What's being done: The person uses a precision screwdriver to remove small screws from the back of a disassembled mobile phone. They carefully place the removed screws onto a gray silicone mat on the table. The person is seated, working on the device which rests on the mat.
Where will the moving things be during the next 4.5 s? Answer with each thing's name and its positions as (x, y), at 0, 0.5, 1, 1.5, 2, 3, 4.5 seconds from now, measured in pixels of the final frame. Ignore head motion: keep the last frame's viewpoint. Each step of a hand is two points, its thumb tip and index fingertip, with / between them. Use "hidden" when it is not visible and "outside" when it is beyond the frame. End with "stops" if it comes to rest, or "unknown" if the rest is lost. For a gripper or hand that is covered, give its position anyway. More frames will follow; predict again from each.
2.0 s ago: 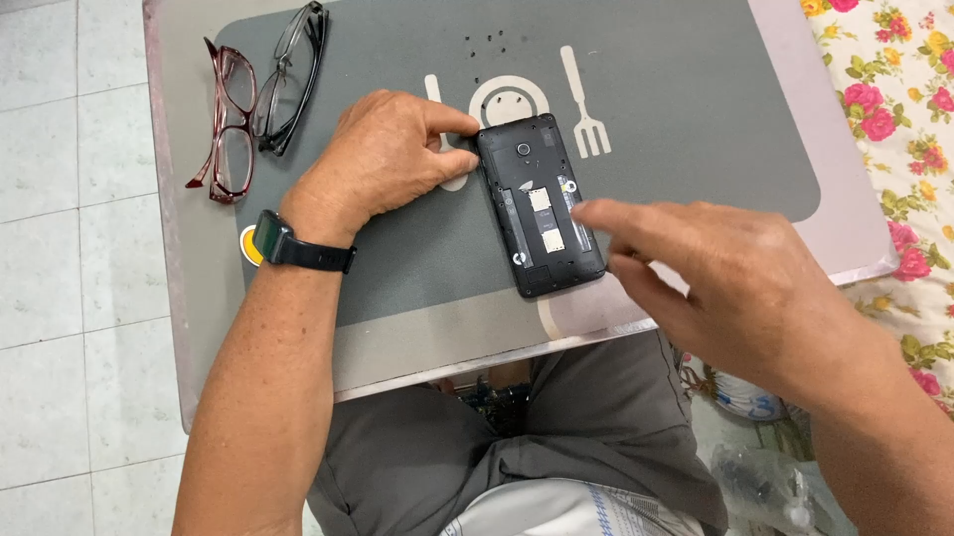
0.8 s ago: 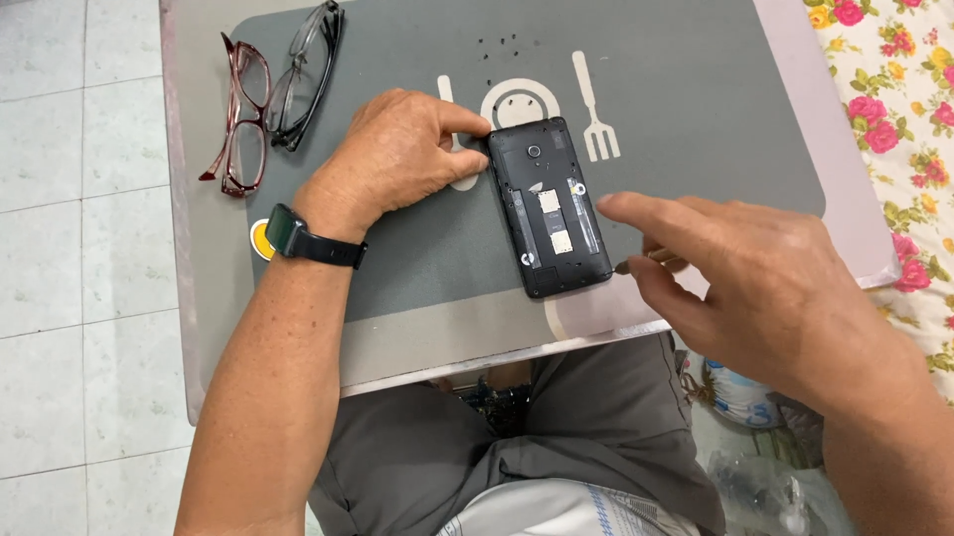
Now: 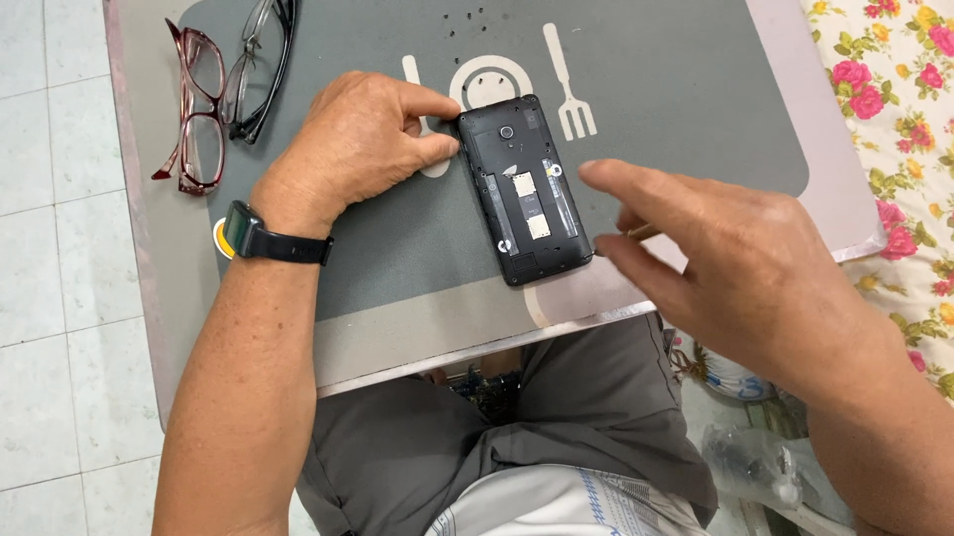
brass precision screwdriver: (641, 232) (639, 240) (650, 234) (649, 70) (609, 34) (619, 40) (641, 58)
tiny black screw: hidden (588, 259) (589, 251) (554, 147) (526, 65) (534, 71) hidden
left hand: (444, 145)/(465, 127) (445, 145)/(465, 126) (441, 144)/(465, 128) (445, 145)/(464, 124) (484, 74)/(489, 65) (501, 69)/(508, 86) (492, 78)/(500, 80)
right hand: (612, 236)/(594, 180) (626, 260)/(599, 165) (653, 239)/(626, 176) (631, 72)/outside (603, 35)/outside (626, 38)/outside (656, 38)/outside

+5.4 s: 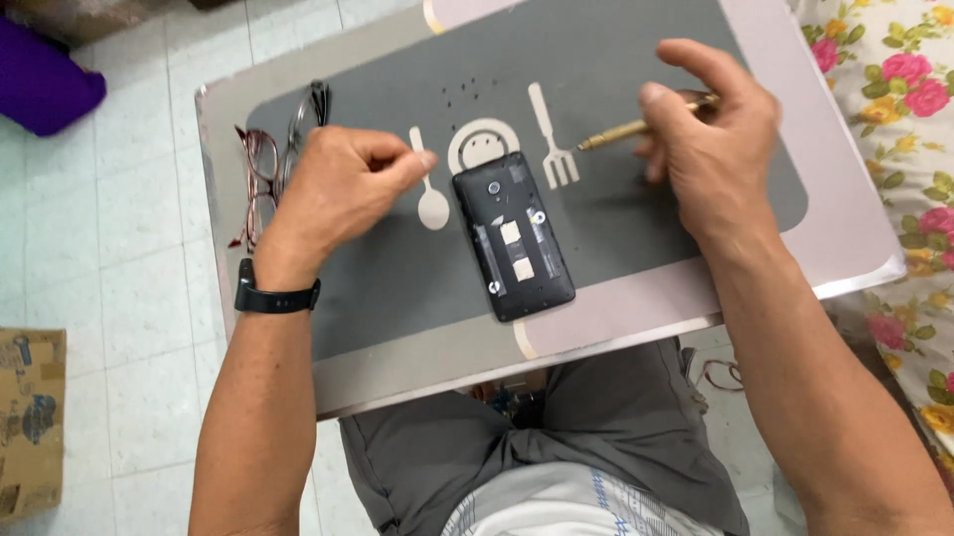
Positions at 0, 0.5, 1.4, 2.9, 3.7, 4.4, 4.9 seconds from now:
brass precision screwdriver: (638, 127) (629, 254) (607, 248) (554, 258) (538, 261) (540, 257) (547, 253)
left hand: (429, 155)/(375, 192) (451, 195)/(426, 226) (458, 200)/(436, 221) (468, 207)/(436, 220) stops
right hand: (647, 90)/(653, 49) (645, 209)/(640, 184) (611, 206)/(605, 190) (583, 228)/(534, 203) (556, 249)/(507, 225) (550, 233)/(518, 208) (567, 249)/(509, 218)

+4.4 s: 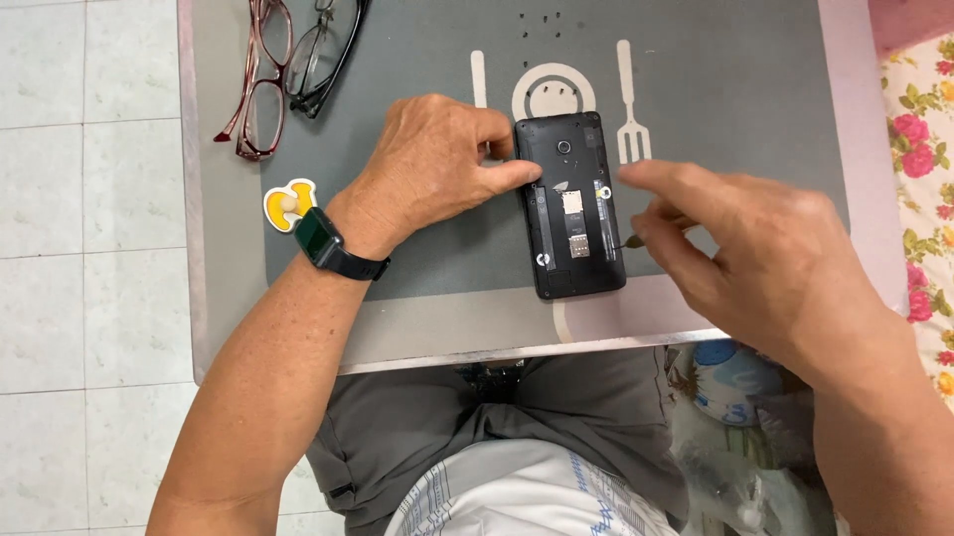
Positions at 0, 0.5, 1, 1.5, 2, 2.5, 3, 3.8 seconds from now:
right hand: (655, 215)/(630, 179) (673, 237)/(620, 188) (664, 245)/(599, 193) (641, 206)/(620, 181) (656, 238)/(604, 203) (647, 203)/(634, 185) (656, 236)/(612, 189) (652, 207)/(629, 182)

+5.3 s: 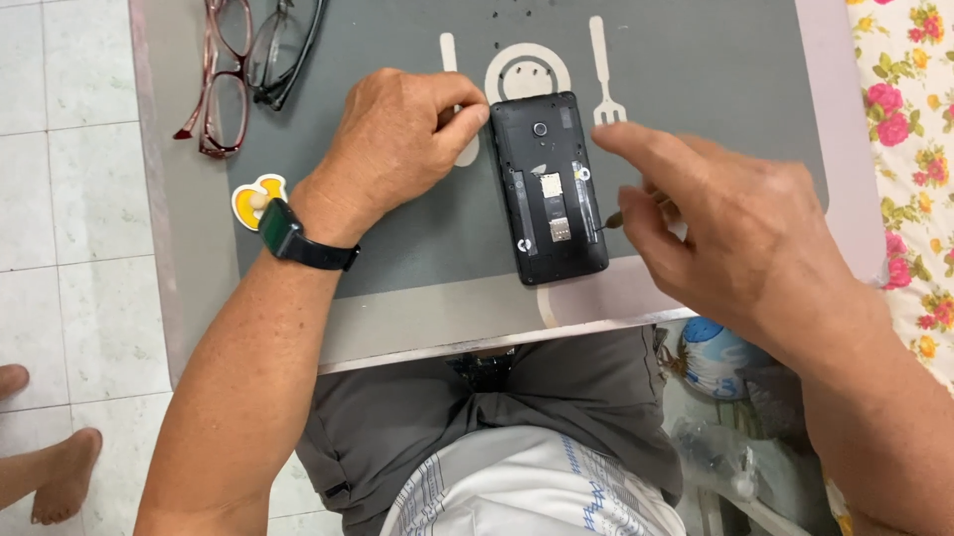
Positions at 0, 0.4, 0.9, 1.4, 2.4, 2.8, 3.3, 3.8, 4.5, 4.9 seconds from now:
brass precision screwdriver: (617, 219) (620, 220) (651, 204) (627, 222) (622, 223) (622, 222) (632, 219) (637, 229) (629, 225) (622, 222)
left hand: (474, 108)/(475, 123) (476, 108)/(472, 129) (478, 109)/(473, 129) (482, 111)/(474, 128) (481, 113)/(475, 128) (483, 113)/(477, 127) (590, 193)/(568, 233) unknown
right hand: (650, 179)/(609, 142) (647, 198)/(596, 152) (625, 192)/(611, 148) (657, 209)/(604, 165) (645, 200)/(602, 164) (639, 190)/(602, 166) (659, 198)/(616, 167) (636, 200)/(633, 184) (641, 206)/(615, 174) (634, 196)/(617, 170)

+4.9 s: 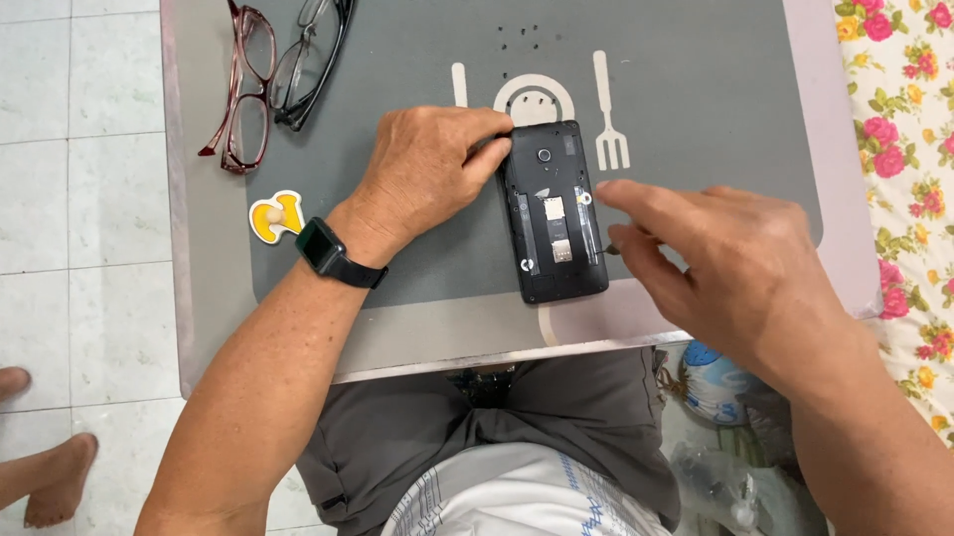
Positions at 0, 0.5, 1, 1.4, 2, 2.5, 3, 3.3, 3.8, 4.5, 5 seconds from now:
brass precision screwdriver: (614, 249) (614, 242) (618, 242) (618, 243) (618, 244) (618, 246) (617, 245) (623, 244) (650, 237) (694, 153) (631, 56)
tiny black screw: hidden hidden hidden hidden hidden hidden hidden hidden (598, 250) (566, 140) (549, 80)
left hand: (499, 138)/(503, 139) (497, 156)/(502, 160) (497, 156)/(509, 153) (496, 156)/(508, 150) (496, 160)/(511, 151) (495, 157)/(507, 152) (497, 159)/(509, 152) (497, 158)/(506, 152) (496, 160)/(506, 152) (496, 155)/(504, 155) (533, 73)/(539, 67)
right hand: (626, 225)/(610, 200) (637, 210)/(607, 193) (656, 220)/(601, 195) (651, 222)/(601, 197) (657, 222)/(606, 198) (654, 219)/(617, 204) (630, 224)/(612, 198) (633, 225)/(620, 181) (646, 240)/(627, 173) (695, 151)/(723, 61) (638, 39)/outside

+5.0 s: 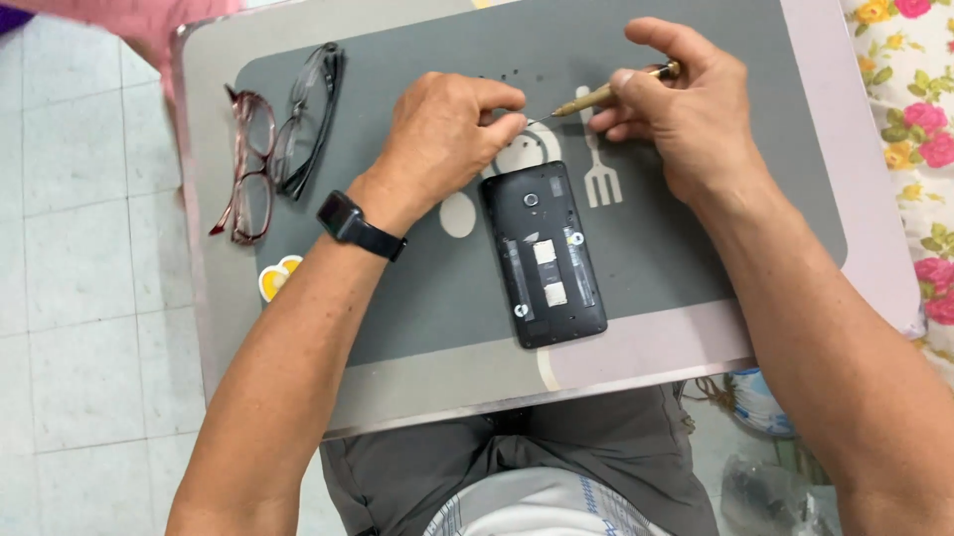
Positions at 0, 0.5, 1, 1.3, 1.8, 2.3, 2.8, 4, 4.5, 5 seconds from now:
brass precision screwdriver: (611, 91) (609, 89) (635, 90) (630, 86) (609, 89) stops
tiny black screw: (531, 124) (538, 112) (560, 111) (551, 109) (532, 122) (535, 113) stops
left hand: (514, 119)/(520, 111) (524, 114)/(528, 125) (469, 40)/(478, 62) (412, 126)/(423, 139) (419, 120)/(422, 140) (420, 120)/(420, 141) (422, 121)/(418, 145) (421, 123)/(420, 142) (417, 125)/(422, 129) (521, 119)/(533, 103)
right hand: (614, 77)/(625, 32) (618, 71)/(626, 30) (649, 73)/(656, 35) (641, 69)/(647, 35) (613, 72)/(622, 32) (616, 71)/(628, 29) (624, 69)/(641, 17) stops

